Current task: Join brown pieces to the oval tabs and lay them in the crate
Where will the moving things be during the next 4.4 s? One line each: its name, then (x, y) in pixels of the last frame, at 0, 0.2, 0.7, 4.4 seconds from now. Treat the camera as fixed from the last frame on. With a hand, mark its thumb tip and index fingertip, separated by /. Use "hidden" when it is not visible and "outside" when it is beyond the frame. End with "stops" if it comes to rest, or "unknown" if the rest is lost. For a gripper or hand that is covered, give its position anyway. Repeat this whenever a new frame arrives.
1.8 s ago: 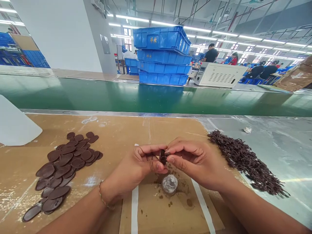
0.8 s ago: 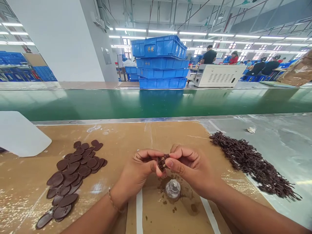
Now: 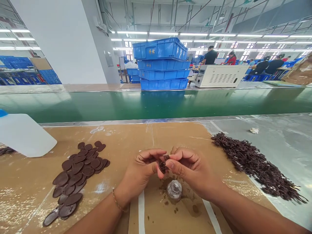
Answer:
brown oval tab: (162, 166) (162, 166) (163, 166) (153, 159)
small brown pronged piece: (165, 163) (164, 163) (165, 163) (154, 155)
left hand: (166, 162)/(165, 154) (166, 163)/(165, 153) (167, 163)/(167, 155) (150, 163)/(158, 155)

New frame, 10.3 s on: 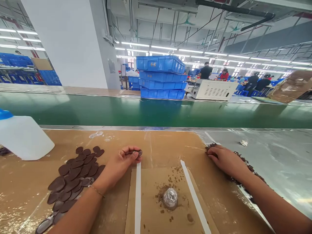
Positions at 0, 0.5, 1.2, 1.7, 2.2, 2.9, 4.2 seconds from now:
small brown pronged piece: hidden (207, 154) (176, 148) (177, 174) (173, 182) (171, 184) (169, 184)
left hand: (141, 152)/(139, 152) (138, 149)/(136, 148) (140, 153)/(140, 146) (143, 159)/(144, 147) (142, 157)/(143, 147) (145, 160)/(145, 148) (146, 162)/(146, 150)
right hand: (212, 154)/(208, 156) (211, 156)/(205, 157) (177, 148)/(175, 148) (177, 174)/(175, 175) (174, 185)/(174, 186) (173, 187)/(172, 189) (170, 186)/(171, 187)

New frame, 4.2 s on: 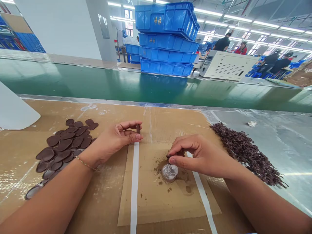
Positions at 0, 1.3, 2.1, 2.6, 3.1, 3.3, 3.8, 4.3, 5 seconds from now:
brown oval tab: (138, 129) (150, 137) (158, 143) (160, 147) (159, 147) (158, 147) (158, 149) (156, 157) (156, 158)
small brown pronged piece: (169, 159) (171, 155) (176, 140) (166, 145) (162, 147) (162, 148) (161, 148) (160, 154) (160, 154)
left hand: (143, 136)/(143, 124) (154, 145)/(154, 129) (161, 154)/(163, 135) (162, 157)/(164, 138) (162, 157)/(163, 140) (164, 157)/(163, 140) (161, 156)/(162, 141) (160, 156)/(159, 151) (162, 156)/(159, 151)
right hand: (169, 160)/(170, 161) (170, 157)/(174, 159) (178, 135)/(177, 136) (171, 146)/(170, 145) (167, 151)/(164, 149) (166, 151)/(163, 149) (164, 149)/(164, 154) (164, 157)/(170, 161) (163, 156)/(171, 164)

